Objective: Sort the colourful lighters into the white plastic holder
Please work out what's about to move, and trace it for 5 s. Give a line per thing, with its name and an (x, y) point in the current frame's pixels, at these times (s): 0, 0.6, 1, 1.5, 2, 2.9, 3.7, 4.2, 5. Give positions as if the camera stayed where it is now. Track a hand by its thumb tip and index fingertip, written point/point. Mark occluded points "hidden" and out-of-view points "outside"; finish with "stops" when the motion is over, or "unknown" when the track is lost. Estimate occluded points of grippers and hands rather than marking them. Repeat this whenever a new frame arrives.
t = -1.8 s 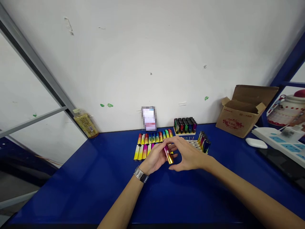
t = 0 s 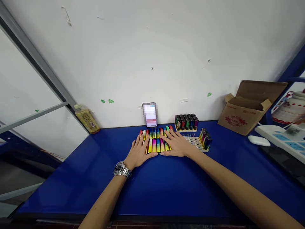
pink and gold lighter: hidden hidden hidden hidden hidden (200, 132) (205, 133) (203, 133) (155, 136)
left hand: (156, 152)/(149, 135) (178, 149)/(175, 147) (216, 144)/(212, 144) (206, 136)/(203, 135) (206, 129)/(202, 130) (205, 133)/(200, 130) (209, 134)/(206, 135) (209, 133)/(206, 134) (163, 135)/(157, 140)
right hand: (160, 154)/(159, 135) (215, 121)/(205, 122) (205, 129)/(201, 134) (205, 128)/(206, 138) (206, 128)/(207, 139) (206, 128)/(207, 140) (208, 129)/(208, 139) (208, 132)/(205, 137) (220, 123)/(216, 125)

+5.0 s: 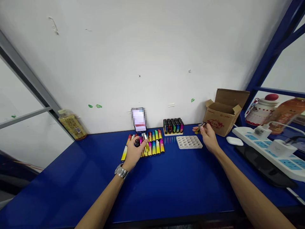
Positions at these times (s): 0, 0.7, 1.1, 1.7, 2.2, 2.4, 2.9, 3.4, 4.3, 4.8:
white plastic holder: (189, 142) (182, 148) (178, 141) stops
holder full of lighters: (173, 127) (173, 127) (172, 128) (185, 128) (188, 126) stops
silver and gold lighter: (200, 127) (183, 141) (166, 121) (178, 120) (167, 127) (165, 132) (165, 133) (159, 134) stops
silver and gold lighter: (145, 141) (142, 141) (141, 141) (142, 142) (143, 142) (143, 142) (144, 143) (146, 143) (169, 146) (166, 146)
pink and gold lighter: (142, 141) (138, 142) (137, 141) (138, 143) (139, 143) (139, 143) (140, 143) (142, 144) (145, 150) (148, 151)
left hand: (149, 139)/(144, 144) (144, 140)/(140, 145) (143, 140)/(138, 146) (145, 141)/(141, 146) (146, 142)/(141, 146) (146, 143)/(140, 148) (147, 143)/(141, 148) (150, 144)/(144, 149) (150, 142)/(151, 151) (153, 144)/(149, 151)
right hand: (200, 127)/(198, 128) (183, 143)/(185, 146) (165, 120)/(168, 119) (179, 122)/(180, 125) (165, 129)/(166, 130) (164, 134)/(167, 134) (164, 131)/(166, 133) (159, 130)/(159, 133) (167, 139)/(170, 145) (165, 140)/(167, 145)

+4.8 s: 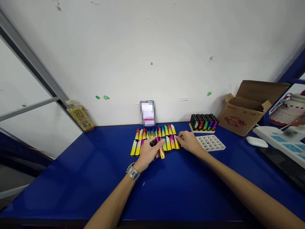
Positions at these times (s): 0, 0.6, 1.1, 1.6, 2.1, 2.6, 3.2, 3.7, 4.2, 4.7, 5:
pink and gold lighter: (161, 148) (164, 151) (180, 128) (177, 129) stops
silver and gold lighter: hidden hidden (158, 156) (164, 152) (165, 153) (181, 141) (181, 142) hidden hidden hidden hidden
blue and gold lighter: hidden hidden (155, 155) (158, 153) (159, 154) (157, 152) (160, 156) (163, 159) (186, 134) (184, 135) (184, 135)
left hand: (166, 141)/(161, 148) (169, 145)/(162, 148) (165, 146)/(165, 142) (168, 145)/(166, 138) (171, 146)/(171, 138) (163, 138)/(164, 137) (164, 137)/(169, 140) (163, 137)/(171, 143) (158, 132)/(165, 136) (159, 133)/(167, 139) (159, 133)/(165, 138)
right hand: (176, 136)/(178, 142) (165, 165)/(160, 147) (176, 132)/(178, 122) (175, 133)/(174, 122) (170, 163)/(166, 149) (182, 150)/(182, 139) (183, 149)/(179, 139) (165, 169)/(163, 156) (188, 141)/(185, 132) (188, 138)/(186, 133) (201, 143)/(200, 140)

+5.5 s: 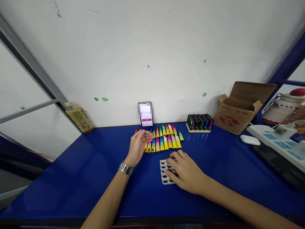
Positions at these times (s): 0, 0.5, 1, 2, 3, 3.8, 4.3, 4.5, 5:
white plastic holder: (172, 172) (167, 166) (167, 166) (167, 166) (167, 166) (172, 162) (173, 160) stops
blue and gold lighter: (181, 135) (180, 135) (183, 128) (189, 131) (188, 131) (163, 148) (162, 148) stops
left hand: (146, 129)/(150, 133) (143, 129)/(145, 132) (128, 130)/(131, 133) (133, 132)/(135, 136) (166, 177)/(165, 151) (167, 177)/(161, 145) (168, 176)/(161, 143) stops
right hand: (166, 170)/(167, 166) (179, 132)/(182, 135) (181, 133)/(183, 130) (189, 125)/(190, 136) (189, 123)/(186, 134) (162, 148)/(160, 147) (160, 148)/(158, 151) (162, 146)/(163, 151) (181, 142)/(183, 143)

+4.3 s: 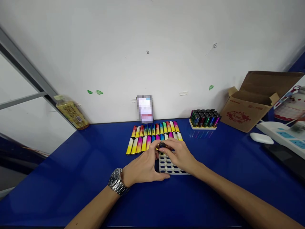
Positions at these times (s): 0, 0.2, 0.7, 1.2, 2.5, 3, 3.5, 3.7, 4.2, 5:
silver and gold lighter: (175, 135) (175, 135) (175, 135) (175, 135) (175, 135) (175, 135) (175, 135) (175, 135) (176, 140) (188, 131)
silver and gold lighter: (180, 136) (180, 136) (184, 138) (190, 131) (189, 134) (174, 143) (163, 150) stops
right hand: (160, 147)/(158, 150) (163, 145)/(164, 150) (183, 140)/(186, 140) (188, 124)/(186, 131) (187, 126)/(187, 136) (174, 140)/(170, 139) (166, 149)/(163, 151) (163, 152)/(163, 154) (177, 135)/(180, 138) (184, 130)/(186, 130)

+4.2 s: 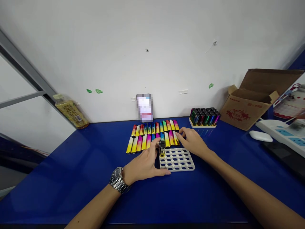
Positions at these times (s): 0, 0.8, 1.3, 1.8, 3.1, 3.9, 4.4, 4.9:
pink and gold lighter: (172, 138) (172, 138) (172, 138) (172, 138) (172, 138) (172, 138) (179, 137) (182, 133)
silver and gold lighter: (176, 138) (188, 129) (189, 133) (189, 132) (167, 150) (163, 154) stops
right hand: (177, 133)/(180, 136) (184, 128)/(186, 128) (188, 125)/(191, 137) (189, 126)/(190, 137) (164, 154)/(169, 159) (179, 136)/(179, 140) (178, 138)/(180, 139) unknown

